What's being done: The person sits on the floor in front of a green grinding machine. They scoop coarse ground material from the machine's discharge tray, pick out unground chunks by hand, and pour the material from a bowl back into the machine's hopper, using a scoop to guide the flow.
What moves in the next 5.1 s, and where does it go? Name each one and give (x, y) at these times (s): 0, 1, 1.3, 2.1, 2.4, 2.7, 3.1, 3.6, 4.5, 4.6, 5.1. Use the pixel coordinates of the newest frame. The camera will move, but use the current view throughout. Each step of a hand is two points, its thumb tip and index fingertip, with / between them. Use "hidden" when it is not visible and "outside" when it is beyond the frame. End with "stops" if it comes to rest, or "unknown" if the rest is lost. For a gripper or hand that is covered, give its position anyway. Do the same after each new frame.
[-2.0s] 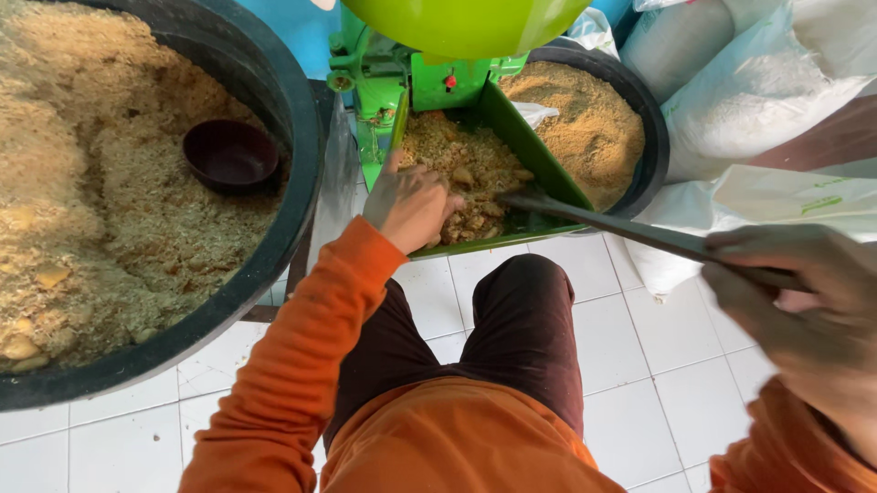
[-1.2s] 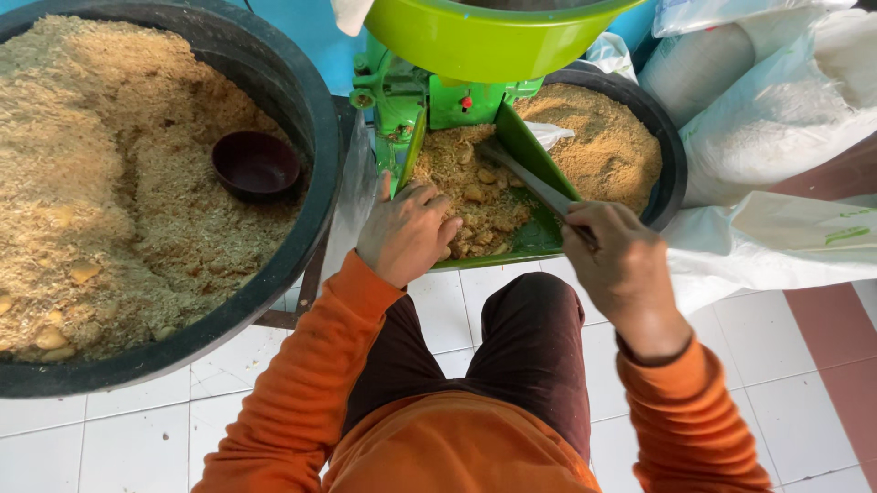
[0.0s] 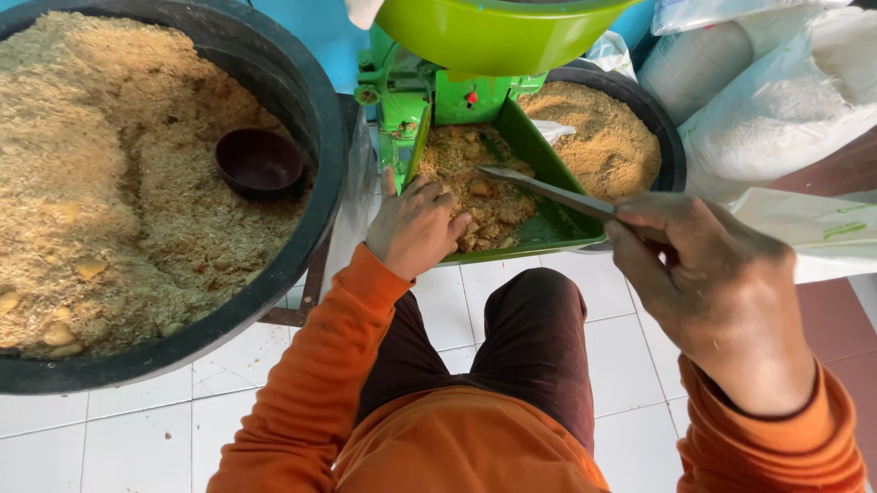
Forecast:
long flat wooden stick: (573, 200) (554, 176) (555, 188) (558, 172) (533, 170) (511, 160) (600, 183) (563, 201) (581, 182) (616, 204) (563, 208)
right hand: (613, 227)/(636, 207) (588, 213)/(598, 208) (582, 227)/(592, 221) (599, 206)/(603, 191) (565, 209)/(570, 199) (527, 197)/(529, 179) (671, 231)/(686, 211) (597, 245)/(605, 231) (631, 217)/(637, 202) (685, 255)/(694, 228) (610, 249)/(621, 237)

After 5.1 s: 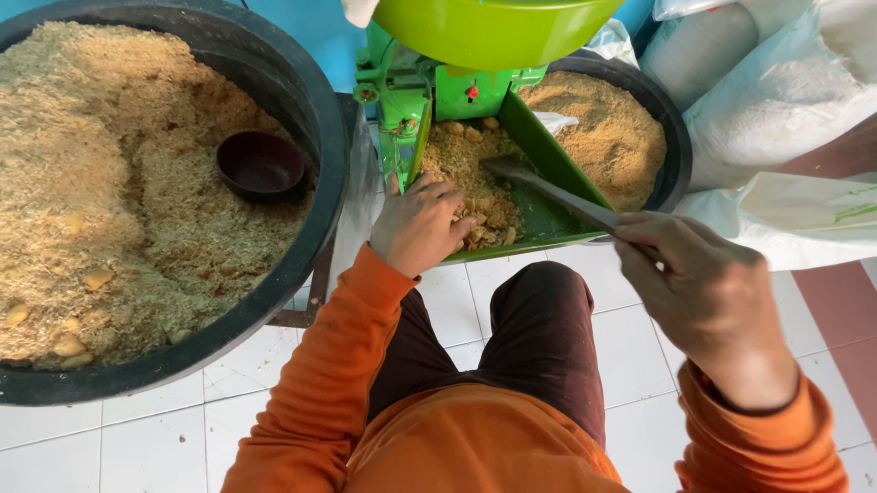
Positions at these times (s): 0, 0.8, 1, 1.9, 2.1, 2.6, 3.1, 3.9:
long flat wooden stick: (570, 203) (530, 161) (576, 178) (523, 155) (591, 177) (530, 166) (543, 163) (621, 183)
left hand: (469, 225)/(456, 205) (464, 224)/(454, 205) (468, 223)/(456, 199) (461, 225)/(455, 200) (467, 224)/(455, 199) (466, 225)/(455, 208) (468, 224)/(456, 201) (475, 251)/(482, 221)
right hand: (619, 243)/(631, 230) (555, 197)/(556, 182) (629, 220)/(630, 203) (539, 184)/(539, 170) (633, 212)/(645, 193) (560, 205)/(565, 192) (578, 198)/(582, 186) (691, 231)/(706, 214)

